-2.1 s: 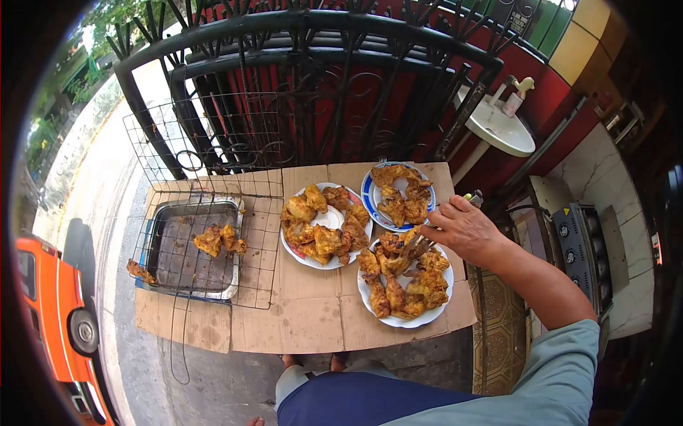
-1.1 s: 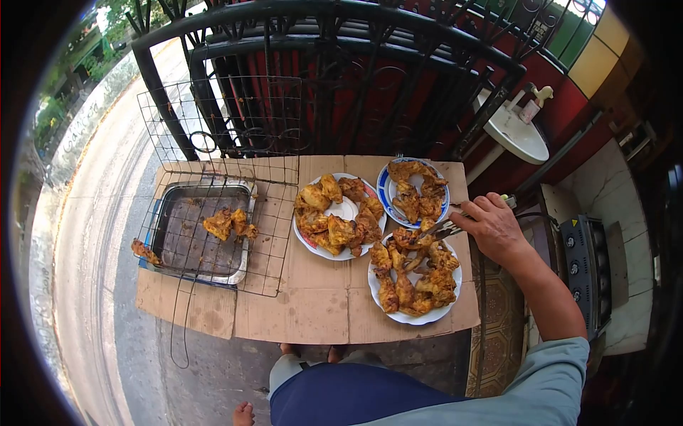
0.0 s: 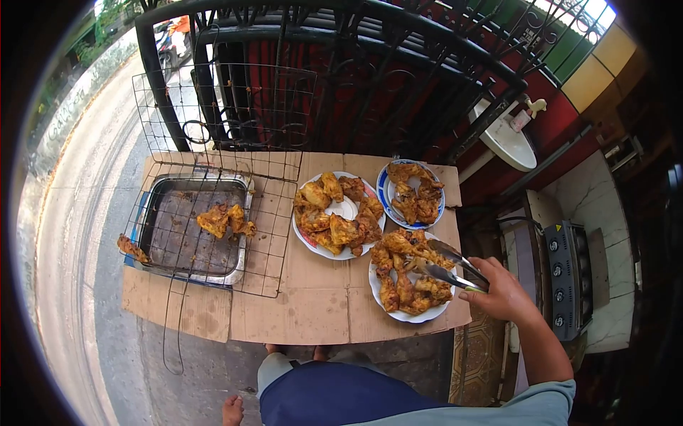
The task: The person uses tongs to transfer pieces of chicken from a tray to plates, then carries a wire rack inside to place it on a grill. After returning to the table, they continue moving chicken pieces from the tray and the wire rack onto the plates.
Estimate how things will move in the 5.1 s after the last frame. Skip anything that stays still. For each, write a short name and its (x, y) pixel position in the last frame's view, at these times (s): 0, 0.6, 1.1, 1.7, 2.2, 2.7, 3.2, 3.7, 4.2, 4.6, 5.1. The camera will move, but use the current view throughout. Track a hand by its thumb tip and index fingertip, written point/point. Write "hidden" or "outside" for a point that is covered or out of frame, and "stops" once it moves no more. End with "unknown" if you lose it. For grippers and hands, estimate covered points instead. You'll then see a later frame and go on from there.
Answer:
metal tongs with green grips: (455, 268) (442, 259) (451, 260) (435, 253) (388, 232) (131, 245) (129, 236) (234, 253) (445, 275) (442, 274) (440, 272)
browned chicken drumstick: (132, 249) (132, 249) (132, 249) (132, 249) (132, 249) (132, 249) (131, 236) (216, 224) (411, 259) (399, 277) (400, 275)
left hand: (240, 399)/(236, 397) (242, 405)/(238, 404) (243, 401)/(238, 398) (246, 405)/(243, 404) (238, 402)/(235, 401) (211, 400)/(213, 401) (198, 395)/(201, 396) (201, 387)/(200, 381) (207, 372)/(206, 366) (230, 399)/(226, 389) (231, 397)/(225, 393)
right hand: (464, 294)/(475, 259) (453, 276)/(453, 254) (468, 280)/(469, 249) (451, 271)/(449, 249) (412, 264)/(410, 217) (139, 255)/(141, 228) (135, 243)/(140, 226) (241, 280)/(255, 250) (462, 293)/(460, 270) (470, 273)/(454, 261) (468, 271)/(454, 263)

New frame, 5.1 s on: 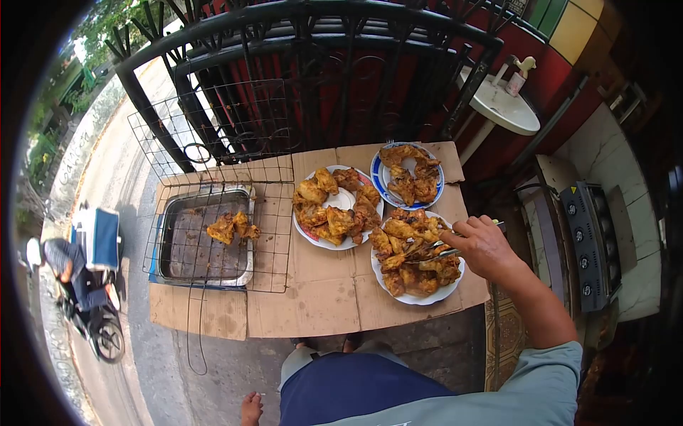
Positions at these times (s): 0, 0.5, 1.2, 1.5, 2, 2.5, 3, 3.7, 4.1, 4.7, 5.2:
metal tongs with green grips: (438, 249) (442, 251) (439, 234) (434, 239) (430, 237) (432, 247) (341, 243) (259, 227) (305, 220) (392, 201) (394, 186)
browned chicken drumstick: (399, 258) (399, 255) (388, 241) (388, 241) (388, 241) (388, 241) hidden hidden hidden hidden hidden
knobbly grilled chicken piece: (246, 226) (246, 226) (246, 226) (246, 226) (246, 226) (246, 226) (246, 226) (258, 219) (293, 199) (365, 195) (367, 179)
left hand: (258, 395)/(255, 392) (258, 394)/(254, 393) (257, 393)/(253, 392) (256, 392)/(253, 390) (258, 394)/(255, 393) (256, 391)/(252, 389) (250, 390)/(248, 389) (223, 383)/(223, 382) (221, 366)/(222, 362) (258, 392)/(254, 383) (249, 387)/(248, 385)
right hand: (468, 246)/(450, 238) (465, 256)/(454, 241) (457, 255)/(454, 220) (457, 252)/(448, 225) (449, 255)/(447, 227) (452, 269)/(449, 237) (357, 272)/(361, 229) (260, 248)/(274, 229) (306, 246)/(322, 223) (403, 223)/(411, 199) (404, 206)/(410, 182)

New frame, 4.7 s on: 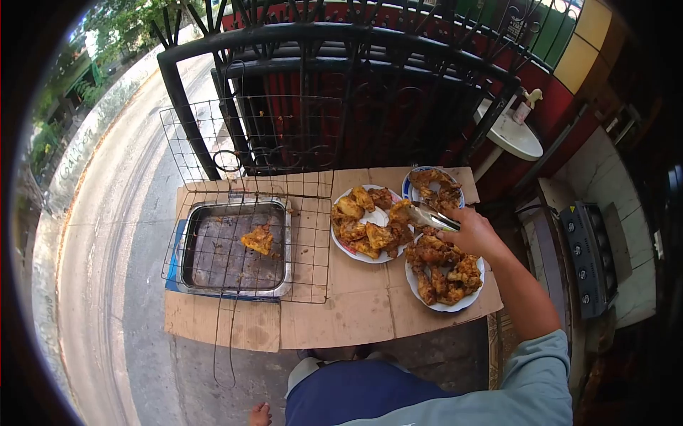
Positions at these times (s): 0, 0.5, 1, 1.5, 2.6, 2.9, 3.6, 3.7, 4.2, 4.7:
metal tongs with green grips: (433, 218) (436, 205) (427, 210) (428, 216) (383, 202) (406, 213) (440, 249) (433, 248) (406, 250) (423, 234)
knobbly grilled chicken piece: (401, 213) (402, 199) (394, 206) (395, 210) (350, 200) (370, 202) (404, 238) (399, 239) (375, 238) (388, 217)
left hand: (272, 406)/(267, 397) (263, 401)/(261, 399) (259, 407)/(258, 404) (255, 394)/(254, 388) (254, 410)/(252, 396) (257, 411)/(254, 402) (244, 389)/(240, 387) (249, 398)/(249, 391) (253, 397)/(249, 392) (252, 390)/(250, 387)
right hand: (443, 237)/(448, 217) (445, 222)/(448, 202) (438, 228)/(443, 207) (433, 233)/(445, 217) (393, 219)/(396, 202) (417, 234)/(423, 215) (449, 271)/(458, 243) (445, 272)/(453, 244) (416, 272)/(423, 247) (425, 254)/(438, 239)

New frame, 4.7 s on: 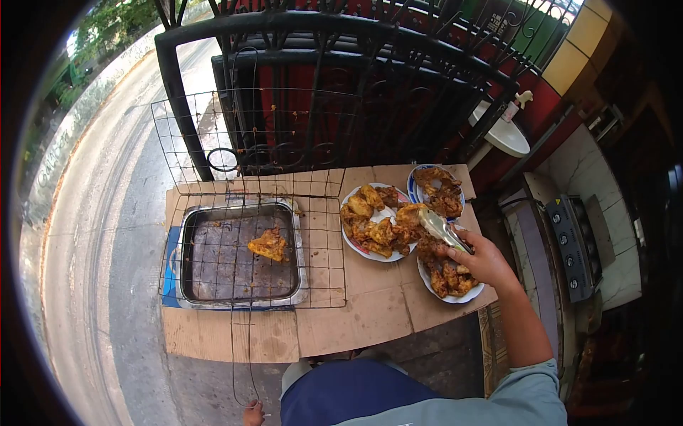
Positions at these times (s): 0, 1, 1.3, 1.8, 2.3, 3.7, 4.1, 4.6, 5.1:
metal tongs with green grips: (445, 232) (422, 233) (420, 222) (294, 253) (330, 254) (455, 256) (442, 314) (468, 352) (461, 335)
empty hinged wire grill rack: (255, 225) (255, 225) (255, 225) (255, 225) (255, 225) (255, 225) (262, 198) (229, 209) (227, 241)
triangular golden chicken piece: (268, 245) (268, 245) (268, 245) (268, 245) (292, 253) (382, 235) stops
left hand: (262, 400)/(258, 396) (255, 398)/(249, 397) (257, 399)/(252, 398) (260, 407)/(257, 404) (263, 406)/(262, 404) (185, 395)/(166, 385) (219, 115)/(214, 89) (185, 130)/(179, 134) (217, 318)/(211, 312)
right hand: (450, 251)/(456, 236) (436, 251)/(443, 225) (433, 243)/(441, 223) (323, 267)/(332, 252) (354, 272)/(351, 254) (450, 279)/(441, 242) (439, 341)/(441, 303) (457, 382)/(463, 352) (458, 355)/(452, 319)

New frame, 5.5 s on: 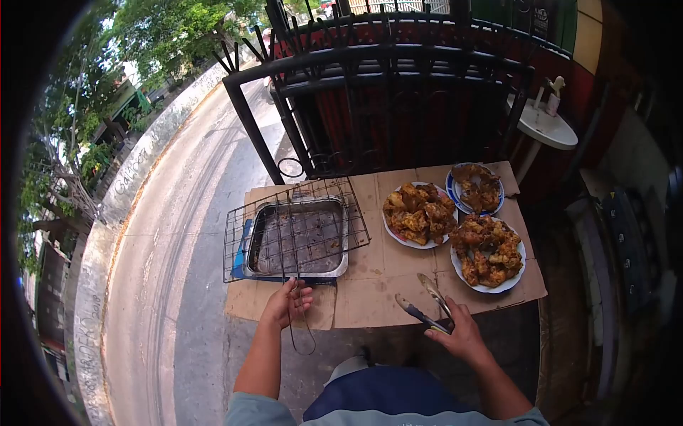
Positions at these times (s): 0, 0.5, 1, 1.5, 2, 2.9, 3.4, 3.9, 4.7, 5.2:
metal tongs with green grips: (426, 307) (404, 294) (383, 280) (459, 335) hidden hidden hidden hidden hidden hidden
empty hinged wire grill rack: (296, 230) (287, 227) (278, 223) (432, 172) (620, 222) (642, 237) stops

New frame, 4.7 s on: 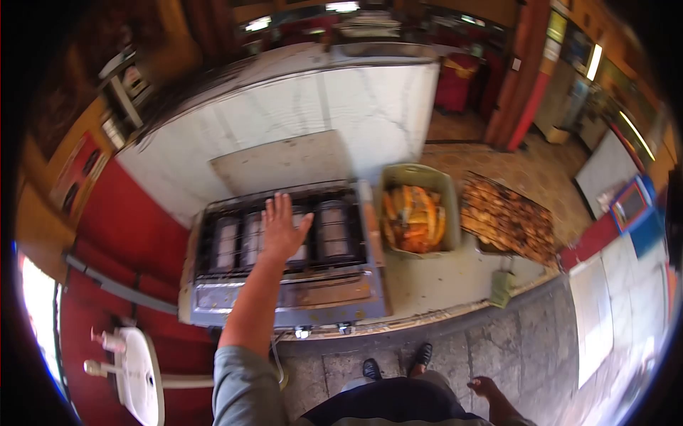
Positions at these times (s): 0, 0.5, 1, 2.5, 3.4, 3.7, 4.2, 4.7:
green cloth: (501, 288) (501, 288) (497, 291) (454, 286) (518, 279) (524, 278) (508, 270) (512, 267)
left hand: (311, 216)/(285, 194) (445, 312)/(447, 273) (420, 383)/(401, 378) (456, 306)/(453, 285) (520, 282)/(516, 269) (519, 280)/(515, 271) (515, 267)/(494, 258) (516, 262)/(500, 260)
right hand: (465, 385)/(472, 380) (500, 346)/(505, 342) (503, 282)/(504, 279) (514, 282)/(511, 280) (526, 284)/(519, 280) (535, 271)/(529, 267) (525, 287)/(522, 278) (523, 280)/(518, 275)

